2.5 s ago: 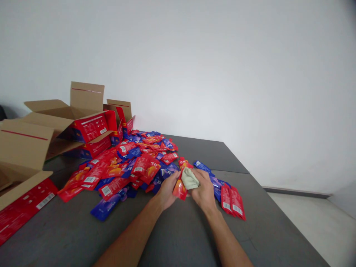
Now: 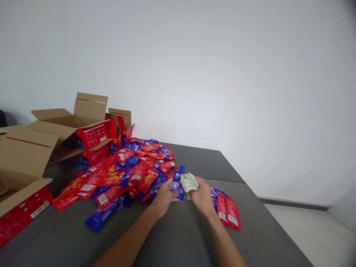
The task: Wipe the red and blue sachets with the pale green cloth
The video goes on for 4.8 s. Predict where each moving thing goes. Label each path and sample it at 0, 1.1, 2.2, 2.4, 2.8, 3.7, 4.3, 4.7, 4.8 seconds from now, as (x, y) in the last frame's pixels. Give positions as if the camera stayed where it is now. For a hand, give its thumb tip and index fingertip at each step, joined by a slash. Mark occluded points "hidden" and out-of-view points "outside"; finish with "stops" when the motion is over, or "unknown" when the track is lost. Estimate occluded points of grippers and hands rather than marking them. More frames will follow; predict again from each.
pale green cloth: hidden (177, 198) (190, 187) (187, 190) (178, 198) (207, 200) (230, 208) (216, 199) (207, 198)
blue sachet: (177, 183) (177, 179) (178, 197) (178, 199) (175, 180) (167, 182) stops
blue sachet: (214, 192) (214, 192) (214, 192) (214, 192) (214, 192) (214, 192) (218, 195) (200, 190) (194, 190)
left hand: (183, 193)/(183, 181) (174, 186)/(176, 177) (177, 182)/(184, 184) (177, 181)/(184, 183) (173, 181)/(178, 175) (192, 193)/(195, 187) (218, 202)/(217, 197) (198, 188)/(199, 193) (193, 188)/(194, 186)

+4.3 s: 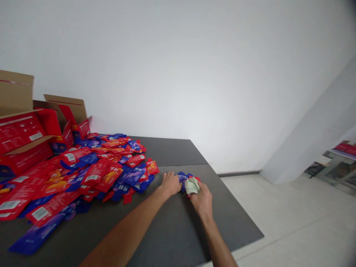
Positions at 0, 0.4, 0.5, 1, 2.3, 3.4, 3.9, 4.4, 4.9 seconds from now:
pale green cloth: (192, 186) (179, 182) (171, 182) (149, 179) (138, 187) (145, 182) (154, 181) (183, 187) (189, 188)
blue sachet: (182, 178) (165, 177) (158, 178) (142, 185) (142, 168) (136, 169) stops
left hand: (184, 184)/(183, 180) (164, 175)/(166, 179) (159, 176)/(161, 174) (141, 171)/(150, 170) (138, 170)/(141, 166) (137, 174)/(135, 162) (141, 176)/(141, 171) (172, 187)/(177, 180) (179, 194)/(180, 188)
right hand: (192, 185)/(192, 180) (179, 181)/(178, 174) (171, 183)/(169, 175) (155, 180)/(149, 169) (142, 188)/(136, 177) (146, 181)/(144, 174) (155, 181)/(154, 175) (183, 187)/(184, 180) (189, 188)/(189, 181)

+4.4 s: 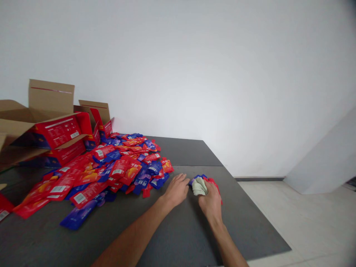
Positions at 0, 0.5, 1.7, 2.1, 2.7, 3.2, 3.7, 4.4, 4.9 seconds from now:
pale green cloth: (199, 187) (205, 188) (164, 173) (160, 185) (162, 186) (171, 179) (166, 184) (162, 189) (165, 187)
blue sachet: (194, 181) (195, 182) (163, 163) (163, 166) (165, 167) (161, 169) (161, 180) (157, 166) (155, 168)
left hand: (188, 186)/(193, 180) (195, 194)/(196, 187) (159, 170)/(165, 164) (157, 166)/(165, 165) (159, 166)/(167, 168) (162, 174)/(159, 164) (162, 170)/(170, 171) (157, 166)/(159, 163) (155, 173)/(156, 168)
right hand: (200, 187)/(200, 180) (206, 188)/(205, 181) (164, 181)/(167, 165) (165, 189)/(156, 177) (168, 191)/(158, 178) (173, 180)/(172, 171) (171, 185)/(165, 175) (169, 194)/(157, 181) (172, 190)/(163, 178)

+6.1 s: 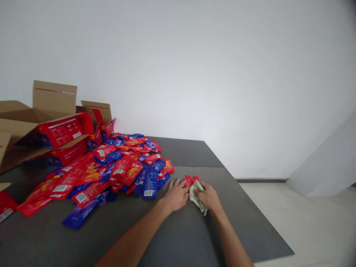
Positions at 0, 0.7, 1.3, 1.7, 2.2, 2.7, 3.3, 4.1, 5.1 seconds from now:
pale green cloth: (196, 197) (186, 197) (166, 181) (162, 180) (169, 176) (158, 186) (156, 189) (183, 184) (182, 176)
red sachet: (187, 183) (177, 189) (163, 172) (162, 170) (158, 172) (160, 169) (160, 170) (149, 170) (145, 175)
red sachet: (197, 181) (197, 181) (197, 181) (197, 181) (197, 181) (197, 181) (197, 181) (182, 191) (169, 180)
left hand: (188, 194)/(191, 188) (179, 189)/(179, 184) (163, 184)/(166, 166) (159, 188)/(165, 164) (158, 175)/(159, 163) (158, 169)/(161, 170) (159, 170)/(162, 173) (153, 174)/(153, 169) (172, 186)/(174, 180)
right hand: (197, 190)/(196, 183) (186, 190)/(184, 182) (170, 180)/(164, 171) (169, 182)/(160, 170) (172, 178)/(169, 169) (163, 186)/(157, 176) (165, 191)/(153, 179) (184, 180)/(182, 176) (183, 170)/(184, 165)

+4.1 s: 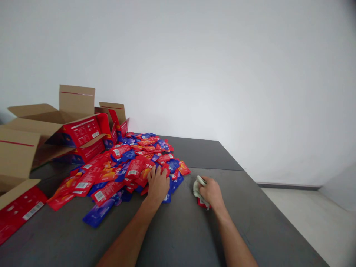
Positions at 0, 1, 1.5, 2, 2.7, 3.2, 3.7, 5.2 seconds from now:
pale green cloth: (199, 189) (199, 180) (183, 184) (176, 193) (182, 185) (177, 191) (183, 183) (194, 194)
red sachet: (163, 172) (159, 180) stops
red sachet: (202, 200) (188, 190) (182, 187) (182, 173) (178, 175) (178, 178) (179, 181) hidden
left hand: (167, 176)/(166, 170) (188, 191)/(190, 185) (180, 175)/(186, 175) (177, 172)/(180, 176) (176, 176)/(176, 171) unknown
right hand: (200, 185)/(197, 179) (199, 175)/(200, 168) (189, 186)/(182, 175) (182, 194)/(172, 184) (183, 184)/(182, 175) (182, 190)/(175, 181) (186, 183)/(183, 174) (205, 181)/(198, 180)

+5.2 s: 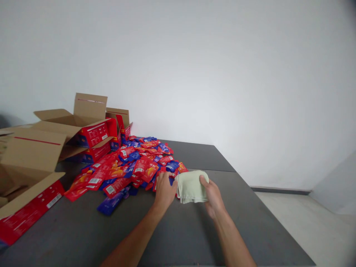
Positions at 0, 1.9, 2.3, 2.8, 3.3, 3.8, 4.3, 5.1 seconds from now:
pale green cloth: (192, 186) (84, 198) (82, 200) (70, 211) stops
right hand: (200, 175)/(195, 175) (84, 201)/(82, 197) (84, 211)/(80, 199) (117, 199)/(117, 184) (174, 185)/(171, 173) (180, 182)/(178, 173) (178, 184)/(175, 176) (184, 185)/(179, 178)

